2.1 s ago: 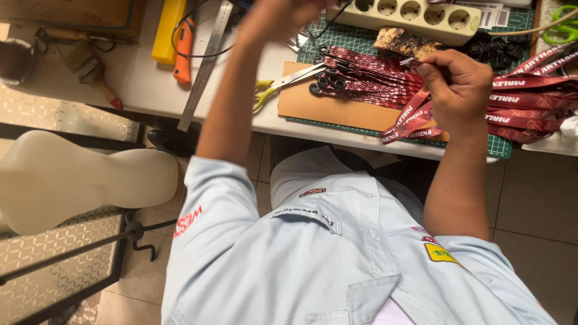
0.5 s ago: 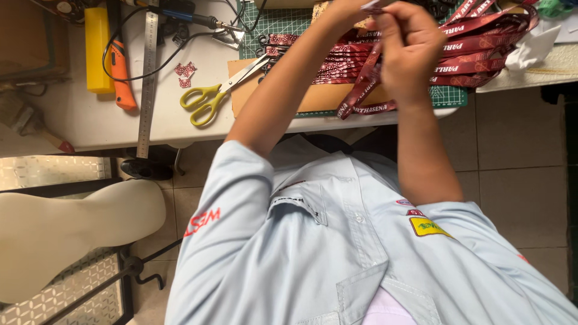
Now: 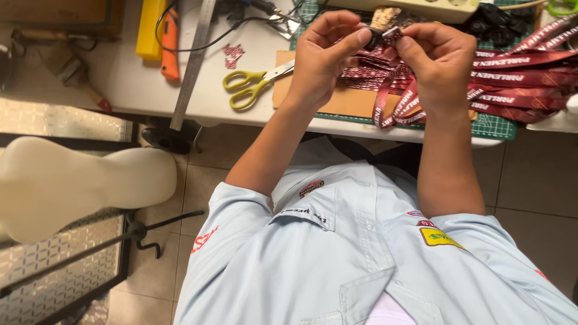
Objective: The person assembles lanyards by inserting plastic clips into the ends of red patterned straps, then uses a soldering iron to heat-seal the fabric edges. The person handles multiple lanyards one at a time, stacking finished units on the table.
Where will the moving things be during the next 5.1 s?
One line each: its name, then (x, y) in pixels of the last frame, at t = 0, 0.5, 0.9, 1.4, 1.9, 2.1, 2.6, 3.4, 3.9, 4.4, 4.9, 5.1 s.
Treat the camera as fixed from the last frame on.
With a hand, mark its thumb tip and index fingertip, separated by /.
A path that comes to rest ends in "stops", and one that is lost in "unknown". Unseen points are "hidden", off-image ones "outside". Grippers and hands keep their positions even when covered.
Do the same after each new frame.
red patterned lanyard: (387, 90) (387, 103) (388, 109) (390, 111) (390, 113) (390, 113) (390, 115) (388, 116) (389, 108) (387, 106) (388, 108) (394, 108)
black plastic lanyard clip: (371, 38) (377, 41) (378, 46) (382, 50) (383, 50) (384, 50) (384, 49) (369, 50) (362, 58) (369, 55) (376, 52) (379, 51)
left hand: (360, 33)/(358, 18) (375, 59)/(367, 45) (374, 64)/(369, 52) (376, 66)/(372, 53) (381, 67)/(376, 56) (380, 67)/(379, 57) (379, 62)/(376, 48) (365, 56)/(373, 39) (372, 62)/(377, 47) (375, 59)/(384, 47) (379, 59)/(386, 48) (372, 56)/(380, 35)
right hand: (402, 37)/(400, 33) (394, 49)/(393, 44) (391, 53)/(393, 53) (400, 55)/(399, 54) (399, 55)/(398, 54) (399, 53)/(398, 57) (398, 56)/(397, 54) (395, 54)/(394, 53) (399, 54)/(400, 44) (397, 57)/(400, 45) (398, 57)/(400, 48) (413, 48)/(411, 46)

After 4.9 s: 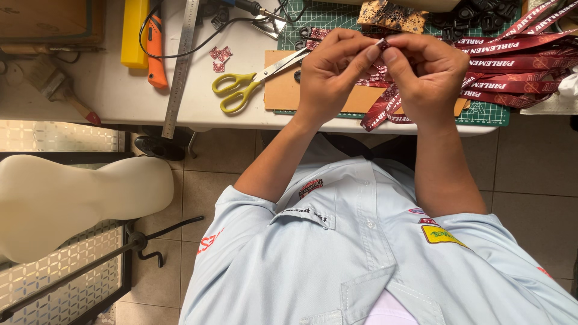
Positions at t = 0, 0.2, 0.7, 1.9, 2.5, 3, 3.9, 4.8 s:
red patterned lanyard: (383, 104) (389, 103) (383, 108) (379, 111) (375, 114) (378, 110) (381, 106) (377, 108)
black plastic lanyard clip: (368, 48) (371, 47) (380, 39) (361, 70) (365, 72) (384, 69) (374, 58) (348, 52)
left hand: (371, 54)/(378, 43) (363, 52)/(370, 31) (371, 54)/(369, 38) (354, 63)/(360, 46) (355, 61)/(352, 51) (335, 47)/(340, 41) (374, 71)/(370, 42) (355, 60)/(357, 42)
right hand: (390, 51)/(392, 42) (404, 42)/(402, 40) (395, 49)/(394, 46) (369, 69)/(372, 61) (364, 76)/(372, 59) (371, 80)/(385, 52) (372, 67)/(381, 44) (359, 61)/(363, 52)

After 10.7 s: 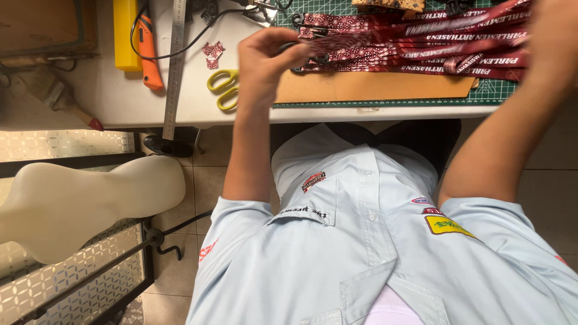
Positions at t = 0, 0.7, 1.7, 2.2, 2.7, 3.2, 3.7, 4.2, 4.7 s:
red patterned lanyard: (424, 30) (457, 41) (453, 42) (457, 39) (466, 41) (372, 47) (371, 44) (370, 44) (363, 44)
black plastic lanyard clip: (289, 49) (328, 57) (325, 50) (317, 55) (315, 54) (324, 60) (328, 59) (329, 52) (323, 43)
left hand: (303, 46)/(298, 33) (344, 74)/(346, 44) (339, 54)/(341, 37) (332, 57)/(334, 41) (329, 57)/(330, 40) (339, 68)/(341, 48) (337, 70)/(343, 44) (338, 65)/(341, 39) (334, 51)/(333, 27)
right hand: (520, 4)/outside (350, 70)/(355, 43) (349, 75)/(370, 35) (353, 71)/(373, 35) (359, 64)/(381, 43) (383, 46)/(389, 50) (385, 46)/(394, 48) (387, 44)/(396, 45) (384, 46)/(387, 49)

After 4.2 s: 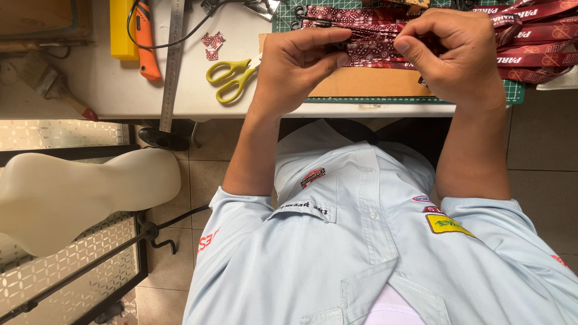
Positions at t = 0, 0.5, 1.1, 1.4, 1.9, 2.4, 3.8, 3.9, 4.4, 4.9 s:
red patterned lanyard: (377, 39) (370, 38) (368, 40) (392, 75) (386, 78) (385, 79) (393, 87) (391, 85) (388, 78) (384, 82)
black plastic lanyard clip: (335, 46) (329, 36) (329, 38) (337, 44) (344, 50) (347, 59) (347, 48) (345, 45) (341, 57) (343, 68)
left hand: (343, 60)/(348, 33) (340, 45)/(340, 20) (342, 46)/(340, 26) (347, 53)/(348, 35) (353, 58)/(357, 41) (354, 68)/(361, 49) (358, 55)/(360, 38) (355, 55)/(357, 37) (352, 67)/(355, 54) (354, 72)/(356, 69)
right hand: (395, 39)/(403, 41) (392, 42)/(394, 45) (390, 39)/(396, 46) (394, 53)/(381, 45) (384, 55)/(378, 49) (377, 59)/(380, 55) (368, 49)/(372, 53) (369, 51)/(371, 50) (391, 65)/(386, 58) (398, 67)/(393, 54)

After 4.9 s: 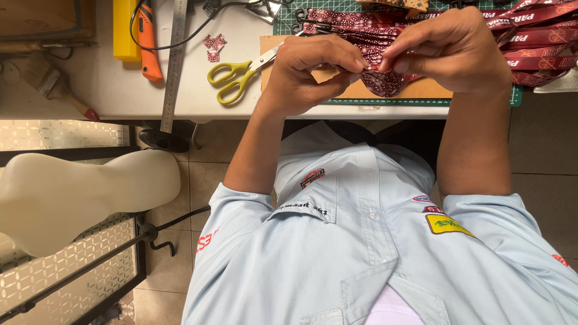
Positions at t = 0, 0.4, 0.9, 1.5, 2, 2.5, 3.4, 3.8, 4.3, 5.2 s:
red patterned lanyard: (384, 83) (382, 89) (386, 75) (386, 76) (370, 80) (376, 79) (388, 6) (389, 8) (413, 20) (439, 25)
black plastic lanyard clip: (343, 69) (331, 55) (346, 54) (346, 60) (343, 49) (348, 60) (238, 29) (245, 33) (316, 32) (319, 34)
left hand: (355, 73)/(356, 69) (343, 55)/(346, 48) (357, 61)/(361, 45) (354, 65)/(359, 51) (346, 52)/(345, 40) (349, 56)/(353, 42) (247, 25)/(242, 16) (260, 28)/(256, 19) (331, 32)/outside (376, 50)/(378, 43)
right hand: (397, 68)/(393, 55) (388, 79)/(374, 42) (381, 53)/(387, 51) (382, 58)/(389, 56) (352, 75)/(360, 44) (365, 50)/(375, 27) outside outside outside (388, 19)/(379, 19)

